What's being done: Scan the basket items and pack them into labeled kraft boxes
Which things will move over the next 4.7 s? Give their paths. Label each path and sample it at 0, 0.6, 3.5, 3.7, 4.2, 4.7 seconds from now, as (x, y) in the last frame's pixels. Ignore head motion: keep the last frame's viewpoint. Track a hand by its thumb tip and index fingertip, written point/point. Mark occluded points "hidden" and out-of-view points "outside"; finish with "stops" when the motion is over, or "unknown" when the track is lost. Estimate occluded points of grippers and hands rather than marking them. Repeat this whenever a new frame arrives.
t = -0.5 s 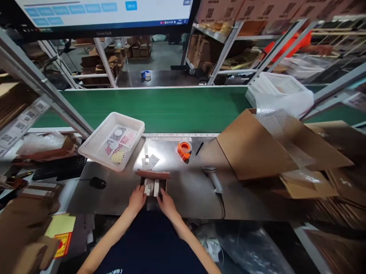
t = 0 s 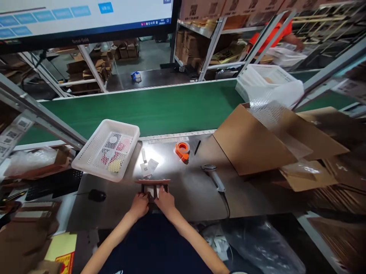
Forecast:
small kraft box: (154, 190) (154, 191) (154, 205) (155, 207) (154, 207) (159, 203)
left hand: (148, 205)/(152, 201) (143, 178)/(141, 166) (131, 206)/(143, 192) unknown

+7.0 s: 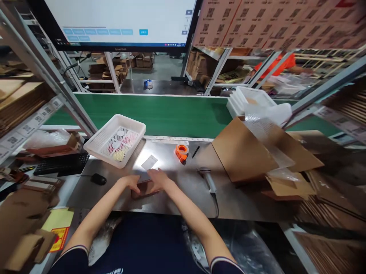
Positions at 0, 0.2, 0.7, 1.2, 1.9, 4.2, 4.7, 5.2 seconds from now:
small kraft box: (145, 190) (145, 189) (147, 194) (180, 208) (173, 221) hidden hidden (189, 195)
right hand: (153, 193)/(149, 173) (153, 197)/(145, 181) (150, 198)/(151, 183) (177, 208)/(191, 200) (173, 240)/(182, 227) (176, 218)/(179, 227) unknown

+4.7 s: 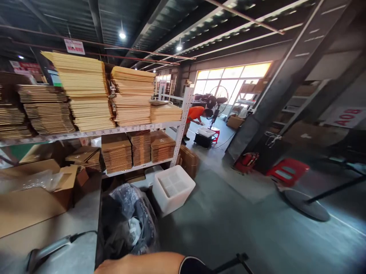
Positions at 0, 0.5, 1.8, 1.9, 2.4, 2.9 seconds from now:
label backing paper: hidden hidden outside outside outside (123, 232)

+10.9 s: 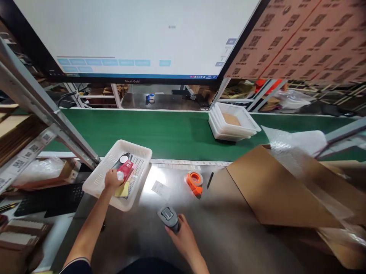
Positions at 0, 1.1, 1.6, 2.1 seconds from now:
gray barcode scanner: (169, 218) (194, 236) (178, 223) (164, 212)
red coffin-shaped package: (124, 173) (168, 207) stops
black coffin-shaped package: (122, 161) (122, 161) (128, 161) (140, 165)
left hand: (123, 179)/(118, 173) (157, 189)/(153, 177) (129, 161)/(124, 161) (142, 162)/(137, 159)
right hand: (169, 227)/(168, 221) (192, 245)/(192, 240) unknown

